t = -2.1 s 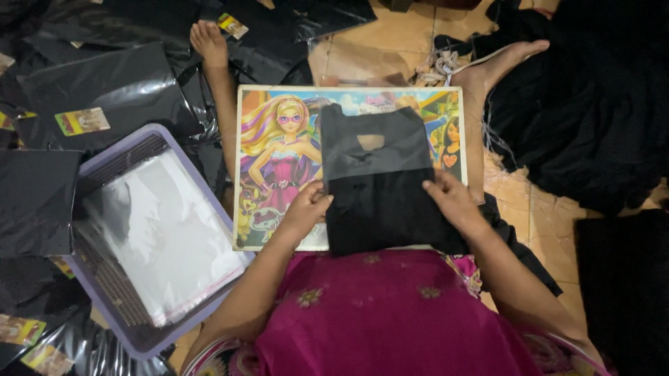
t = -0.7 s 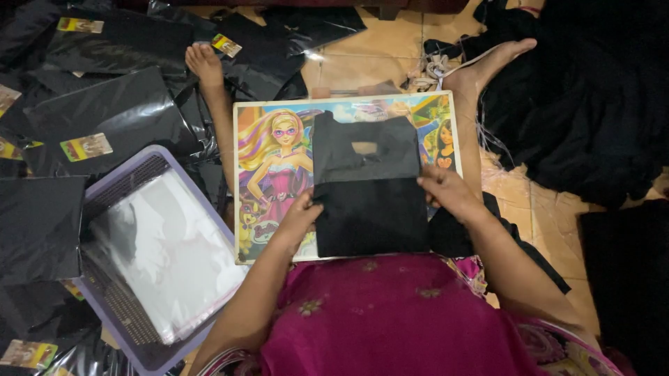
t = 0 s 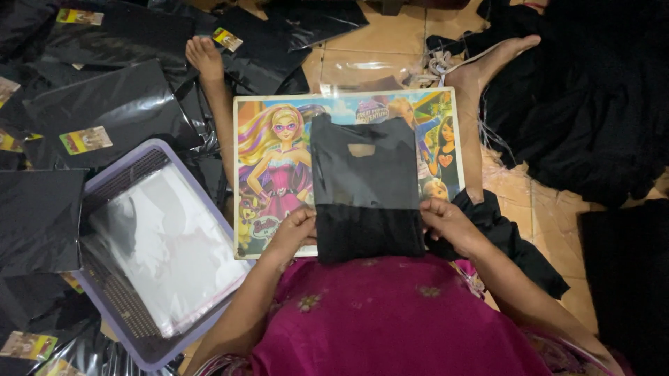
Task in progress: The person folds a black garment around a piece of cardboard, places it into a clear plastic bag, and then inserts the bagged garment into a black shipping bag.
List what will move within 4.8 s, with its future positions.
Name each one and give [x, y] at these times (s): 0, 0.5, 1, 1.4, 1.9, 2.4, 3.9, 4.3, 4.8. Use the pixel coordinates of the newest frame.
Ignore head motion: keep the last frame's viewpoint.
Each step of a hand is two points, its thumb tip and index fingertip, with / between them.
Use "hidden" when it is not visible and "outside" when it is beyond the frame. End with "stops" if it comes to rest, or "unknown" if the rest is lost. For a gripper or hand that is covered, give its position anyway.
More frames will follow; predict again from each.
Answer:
folded black garment: [367, 189] [369, 125] [370, 121] [354, 130] [367, 123] [365, 122] [370, 123] [374, 144] [370, 149]
clear plastic bag: [366, 136] [371, 125] [374, 103] [359, 142] [371, 133] [369, 132] [374, 134] [375, 154] [371, 156]
left hand: [318, 219]/[319, 221] [293, 135]/[293, 138] [266, 77]/[266, 87] [323, 238]/[322, 211] [339, 204]/[355, 192] [344, 198]/[358, 185] [343, 207]/[354, 192] [327, 227]/[334, 213] [323, 219]/[325, 217]
right hand: [421, 213]/[417, 210] [460, 118]/[459, 127] [489, 50]/[488, 54] [445, 179]/[441, 167] [385, 213]/[382, 206] [369, 225]/[373, 226] [427, 260]/[434, 255] [473, 266]/[475, 251] [426, 224]/[422, 217]

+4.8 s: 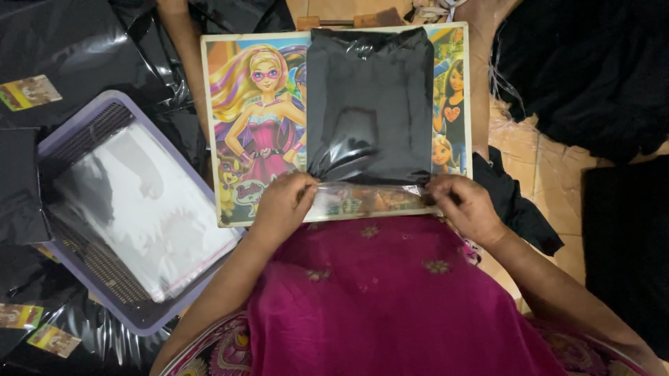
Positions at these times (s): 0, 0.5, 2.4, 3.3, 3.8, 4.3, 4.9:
black long-sleeved garment: [510, 201] [510, 201] [510, 201] [424, 145] [446, 138] [446, 142] [460, 147]
left hand: [317, 188]/[318, 186] [318, 181]/[316, 177] [135, 125]/[143, 115] [351, 153]/[363, 147] [335, 135]/[317, 71] [327, 81]/[344, 60] [450, 47]/[481, 35]
right hand: [430, 193]/[426, 185] [427, 180]/[422, 180] [545, 182]/[541, 178] [430, 162]/[441, 115] [511, 94]/[504, 97] [543, 118]/[523, 96] [459, 138]/[481, 90]

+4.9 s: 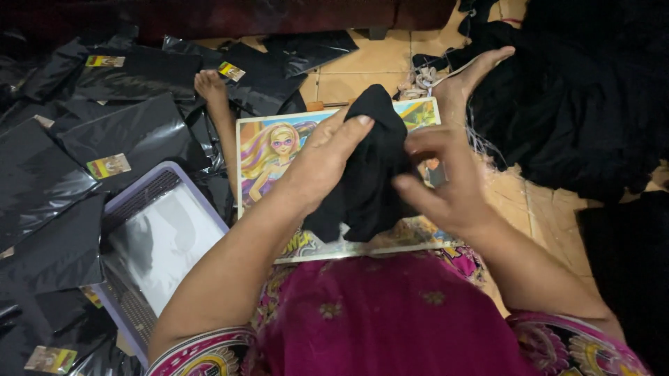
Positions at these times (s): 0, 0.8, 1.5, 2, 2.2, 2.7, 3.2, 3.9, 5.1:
black long-sleeved garment: [368, 172] [291, 218] [350, 106] [352, 175] [352, 178] [337, 39] [361, 150] [358, 184] [352, 189]
left hand: [371, 119]/[393, 111] [108, 199]/[102, 185] [233, 165]/[227, 133] [266, 231]/[265, 222] [260, 235]/[257, 229] [94, 7]/[101, 4] [251, 232]/[252, 221] [276, 269]/[269, 267] [182, 354]/[192, 362]
right hand: [397, 177]/[406, 144] [513, 236]/[522, 223] [469, 162]/[462, 135] [452, 236]/[451, 222] [467, 234]/[468, 223] outside [509, 192]/[495, 178] [513, 233]/[488, 224] [487, 215]/[480, 209]

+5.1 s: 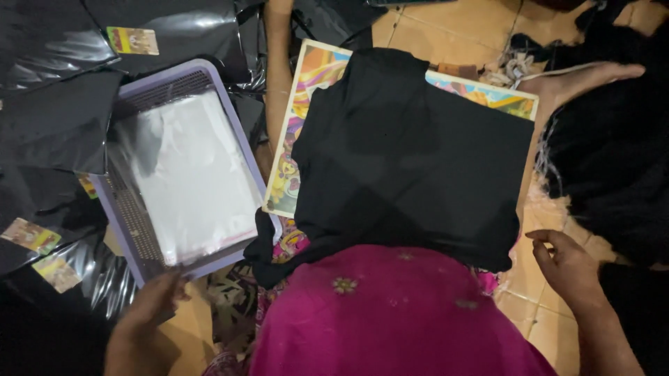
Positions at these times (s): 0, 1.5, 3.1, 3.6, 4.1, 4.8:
tan cardboard sheet: hidden hidden [164, 299] hidden hidden [406, 132]
left hand: [178, 274]/[185, 283] [202, 277]/[199, 279] unknown
right hand: [539, 244]/[532, 235] [525, 240]/[518, 232] [543, 226]/[534, 217] [542, 222]/[536, 213] [524, 208]/[515, 200] [491, 180]/[478, 153]

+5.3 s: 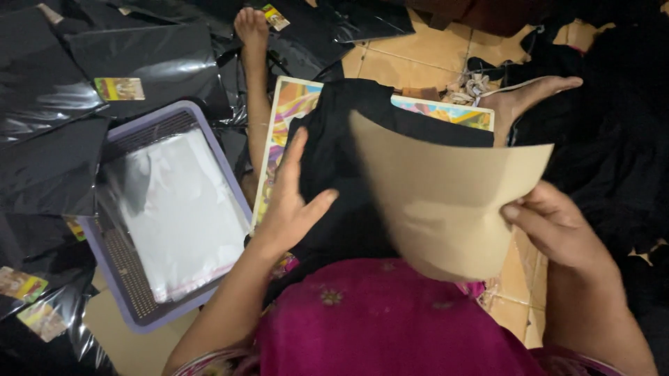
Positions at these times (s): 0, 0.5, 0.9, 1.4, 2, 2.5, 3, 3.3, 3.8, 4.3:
black long-sleeved garment: [345, 178] [345, 178] [319, 181] [381, 174] [388, 174] [388, 179] [390, 176] [387, 173] [388, 164] [397, 166]
tan cardboard sheet: [447, 204] [407, 204] [413, 167] [379, 170] [380, 170] [376, 160] [384, 168] [391, 185] stops
left hand: [328, 190]/[302, 138] [311, 174]/[307, 163] [293, 173]/[280, 166] [287, 171]/[282, 170] [310, 186]/[278, 152] [286, 177]/[275, 172] [327, 199]/[330, 178] stops
right hand: [507, 211]/[499, 201] [469, 195]/[468, 178] [462, 158]/[467, 131] [429, 154]/[433, 145] [428, 159]/[431, 152] [432, 151]/[435, 145] [428, 159]/[441, 144] [367, 160]/[367, 127] [328, 130]/[323, 109] [320, 173]/[322, 140]

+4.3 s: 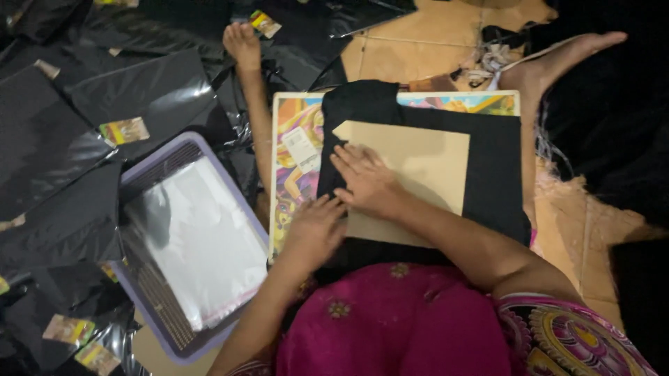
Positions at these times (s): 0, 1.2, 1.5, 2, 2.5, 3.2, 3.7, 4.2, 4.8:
black long-sleeved garment: [416, 183] [438, 200] [439, 204] [426, 214] [426, 216] [416, 214] [426, 210] stops
left hand: [344, 223]/[345, 200] [340, 173]/[353, 167] [351, 201]/[357, 198] [336, 191]/[338, 188] [334, 192]/[342, 188] [335, 191]/[338, 188] [338, 190]/[341, 182] stops
right hand: [334, 191]/[331, 155] [339, 210]/[337, 187] [404, 196]/[395, 189] [493, 152]/[502, 140] [562, 189]/[556, 185] [349, 147]/[352, 139] [474, 226]/[475, 212] [562, 218]/[560, 205] [550, 223]/[548, 211]

